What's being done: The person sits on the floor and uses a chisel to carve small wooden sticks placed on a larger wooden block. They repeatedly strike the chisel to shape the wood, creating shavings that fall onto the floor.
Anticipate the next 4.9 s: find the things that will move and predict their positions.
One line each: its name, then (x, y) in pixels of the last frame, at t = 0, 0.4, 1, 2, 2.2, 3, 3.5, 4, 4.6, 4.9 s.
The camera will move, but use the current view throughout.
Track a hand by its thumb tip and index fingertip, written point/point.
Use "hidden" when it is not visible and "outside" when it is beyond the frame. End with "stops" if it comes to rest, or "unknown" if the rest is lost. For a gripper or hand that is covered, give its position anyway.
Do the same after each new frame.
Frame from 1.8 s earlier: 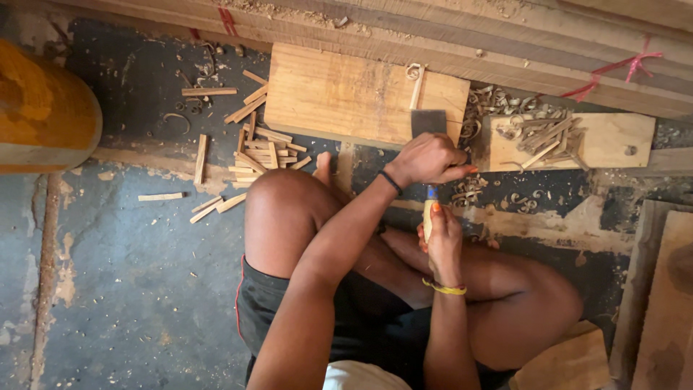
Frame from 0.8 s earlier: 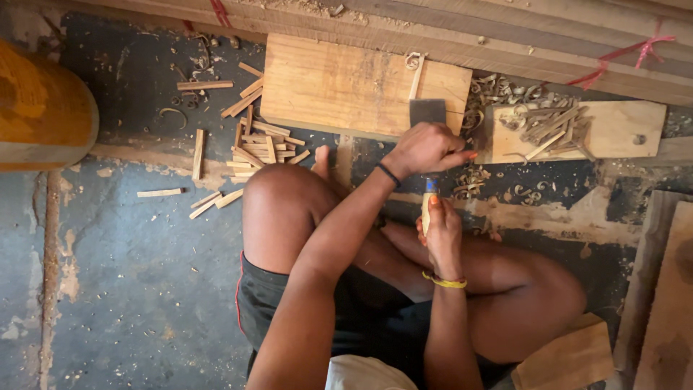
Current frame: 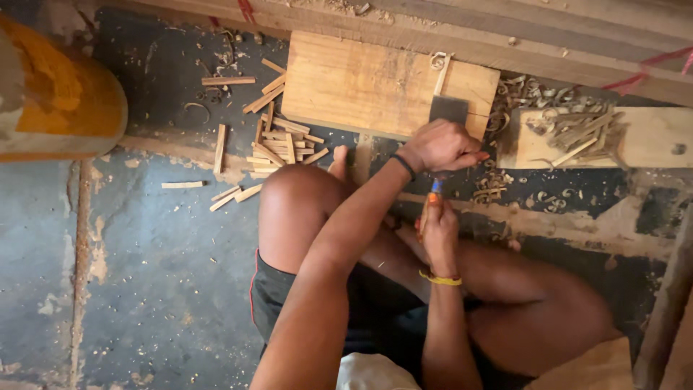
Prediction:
wide-bladed chisel with wooden handle: (440, 163) (444, 147) (447, 142) (460, 173) (461, 173) (452, 184) (447, 182) (444, 178) (446, 178) (450, 179)
thin pale wooden stick: (442, 77) (442, 77) (442, 77) (439, 93) stops
left hand: (483, 159)/(461, 157) (486, 145)/(469, 143) (483, 144)/(474, 137) (438, 126)/(440, 104) (439, 127)/(444, 98) (495, 189)/(490, 166) (489, 175)/(478, 163) (481, 167)/(475, 158) (486, 169)/(479, 163) (489, 173)/(483, 164)
right hand: (433, 195)/(424, 209) (440, 177)/(426, 189) (451, 165)/(434, 176) (456, 202)/(444, 213) (458, 204)/(446, 215) (454, 218)/(441, 226) (450, 213)/(437, 224) (445, 211)/(434, 221) (451, 213)/(440, 223) (455, 216)/(443, 225)

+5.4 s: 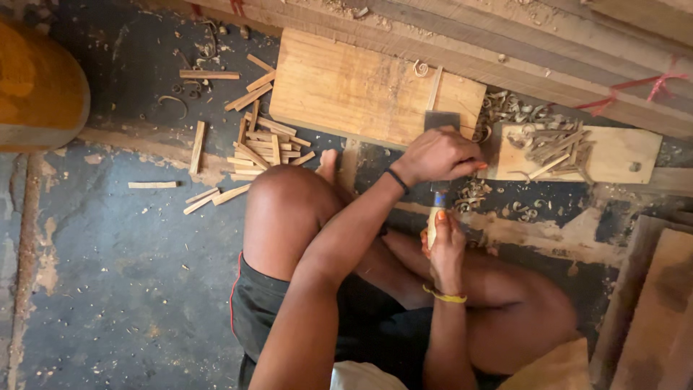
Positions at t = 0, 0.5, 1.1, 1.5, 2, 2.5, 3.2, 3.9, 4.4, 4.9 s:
wide-bladed chisel with wooden handle: (440, 177) (436, 171) (438, 154) (440, 148) (452, 152) (451, 172) (452, 173) (450, 184) (444, 179) (438, 179)
thin pale wooden stick: (435, 89) (435, 89) (435, 89) (439, 94) (445, 101) (439, 97) (436, 96) (447, 87) stops
left hand: (481, 165)/(471, 160) (474, 158)/(471, 152) (475, 139)/(472, 132) (478, 129)/(478, 123) (454, 144)/(467, 123) (433, 130)/(437, 109) (433, 123)/(444, 89) (487, 191)/(498, 159) (483, 180)/(463, 171) (471, 168)/(459, 162)
right hand: (443, 212)/(431, 222) (433, 203)/(422, 214) (434, 183)/(421, 195) (437, 172)/(424, 184) (452, 184)/(431, 192) (441, 197)/(430, 206) (445, 201)/(435, 212) (453, 215)/(438, 222) (449, 212)/(434, 225) (437, 209)/(423, 219)

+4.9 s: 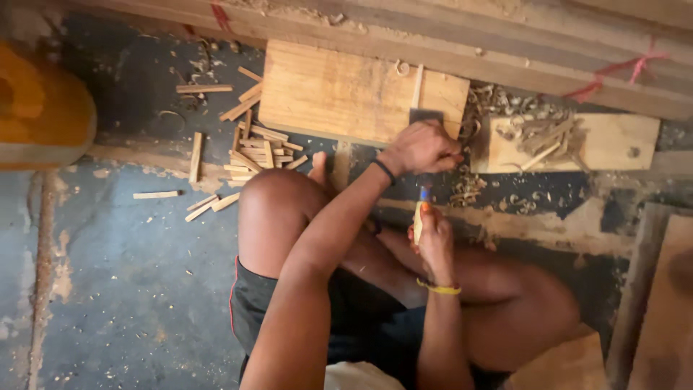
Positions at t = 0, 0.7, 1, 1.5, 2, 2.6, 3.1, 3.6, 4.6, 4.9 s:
wide-bladed chisel with wooden handle: (426, 174) (422, 146) (430, 141) (453, 130) (442, 171) (436, 169) (432, 170) (428, 167) (425, 155) (425, 140)
left hand: (457, 161)/(444, 157) (453, 136)/(445, 132) (458, 130)/(454, 128) (491, 151)/(479, 142) (480, 178)/(456, 169) (473, 175)/(452, 170) (470, 170)/(451, 166) (467, 160)/(446, 161) (463, 153)/(442, 151) (465, 140)/(441, 140)
right hand: (426, 204)/(415, 216) (419, 173)/(407, 187) (420, 164)/(408, 177) (457, 166)/(435, 175) (452, 200)/(442, 215) (445, 198)/(437, 214) (437, 198)/(429, 216) (427, 193)/(419, 209) (422, 184)/(411, 199) (423, 171)/(411, 188)

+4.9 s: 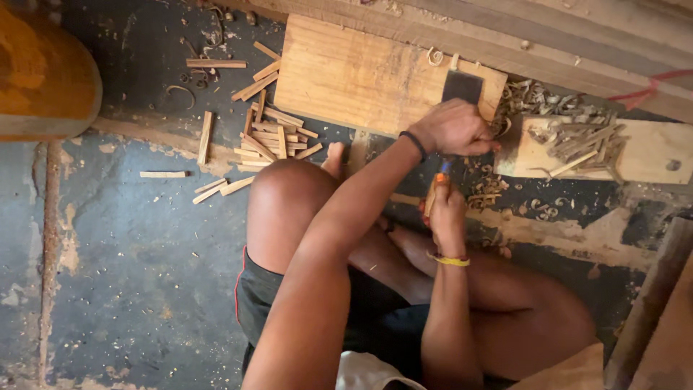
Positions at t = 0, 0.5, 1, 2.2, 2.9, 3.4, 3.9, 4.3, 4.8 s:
wide-bladed chisel with wooden handle: (450, 143) (451, 134) (464, 149) (473, 179) (454, 170) (452, 162) (451, 146) (458, 136) (448, 133)
thin pale wooden stick: (454, 63) (455, 76) (455, 89) (441, 77) stops
left hand: (495, 147)/(467, 144) (495, 134)/(487, 133) (459, 130)/(461, 105) (483, 141)/(484, 87) (497, 170)/(486, 163) (497, 160)/(475, 152) (499, 144)/(474, 135) (505, 129)/(485, 123) (498, 156)/(482, 143)
right hand: (444, 175)/(430, 191) (444, 161)/(430, 173) (458, 185)/(444, 194) (480, 217)/(461, 223) (460, 204)/(446, 214) (452, 197)/(438, 209) (450, 181)/(435, 195) (453, 165)/(436, 178) (457, 160)/(439, 171)

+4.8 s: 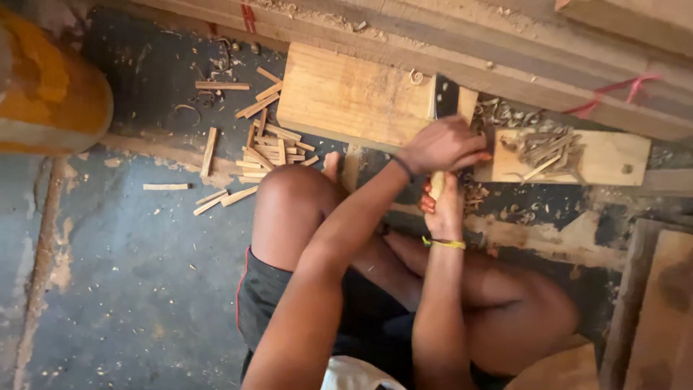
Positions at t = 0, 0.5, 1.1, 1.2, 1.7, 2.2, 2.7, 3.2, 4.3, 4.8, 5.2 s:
wide-bladed chisel with wooden handle: (442, 141) (457, 156) (452, 167) (450, 165) (450, 162) (448, 153) (452, 158) (447, 170) (438, 161) (443, 165) (443, 165)
thin pale wooden stick: (432, 97) (432, 97) (475, 102) (469, 110) (543, 129) (621, 135) hidden hidden hidden hidden hidden
flat tan wooden stick: (209, 152) (209, 152) (209, 152) (209, 152) (209, 152) (209, 152) (209, 152) (209, 152) (190, 154) (173, 154) (175, 155)
left hand: (487, 159)/(472, 149) (441, 114)/(423, 88) (444, 109)/(444, 99) (442, 116)/(443, 107) (496, 137)/(496, 129) (585, 147)/(578, 129) (444, 110)/(450, 78) (128, 120)/(110, 97) (237, 182)/(218, 152) (220, 177)/(189, 150) (227, 147)/(225, 141)
right hand: (449, 167)/(433, 177) (452, 188)/(437, 196) (442, 194)/(433, 204) (440, 193)/(432, 204) (438, 193)/(434, 203) (432, 192)/(434, 196) (435, 187)/(432, 195) (432, 193)/(429, 202) (424, 185)/(423, 193) stops

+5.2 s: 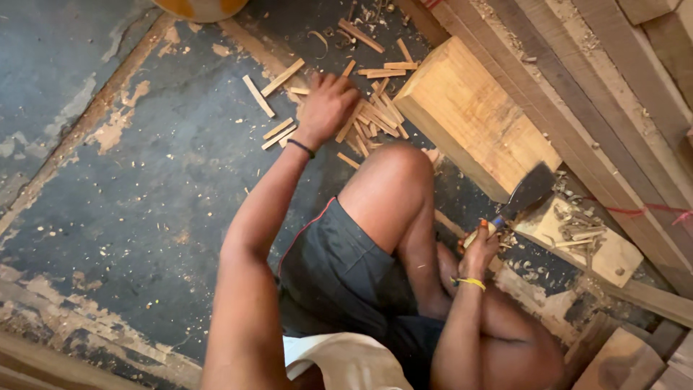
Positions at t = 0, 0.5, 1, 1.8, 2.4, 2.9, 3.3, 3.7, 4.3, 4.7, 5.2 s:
wide-bladed chisel with wooden handle: (509, 209) (514, 207) (511, 211) (510, 209) (506, 212) (502, 208) (505, 217) (505, 212) (493, 215) (498, 224) (500, 226)
thin brown wooden stick: hidden hidden hidden hidden hidden (378, 106) (466, 129) (534, 147) (535, 150) stops
left hand: (353, 103)/(355, 97) (365, 128)/(366, 116) (366, 120)/(376, 111) (350, 113)/(357, 102) (359, 113)/(353, 114) (359, 114)/(352, 105) (470, 147)/(467, 136) (521, 163)/(516, 151) (505, 173)/(529, 153) (505, 170)/(517, 163) (506, 174)/(522, 162)
right hand: (485, 221)/(479, 229) (486, 221)/(481, 227) (483, 222)/(478, 228) (483, 223)/(478, 229) (479, 225)/(475, 231) (475, 223)/(468, 231) (478, 229)/(471, 236) (479, 225)/(472, 231) (472, 235)/(467, 237) (479, 245)/(473, 245) (488, 248)/(475, 244)

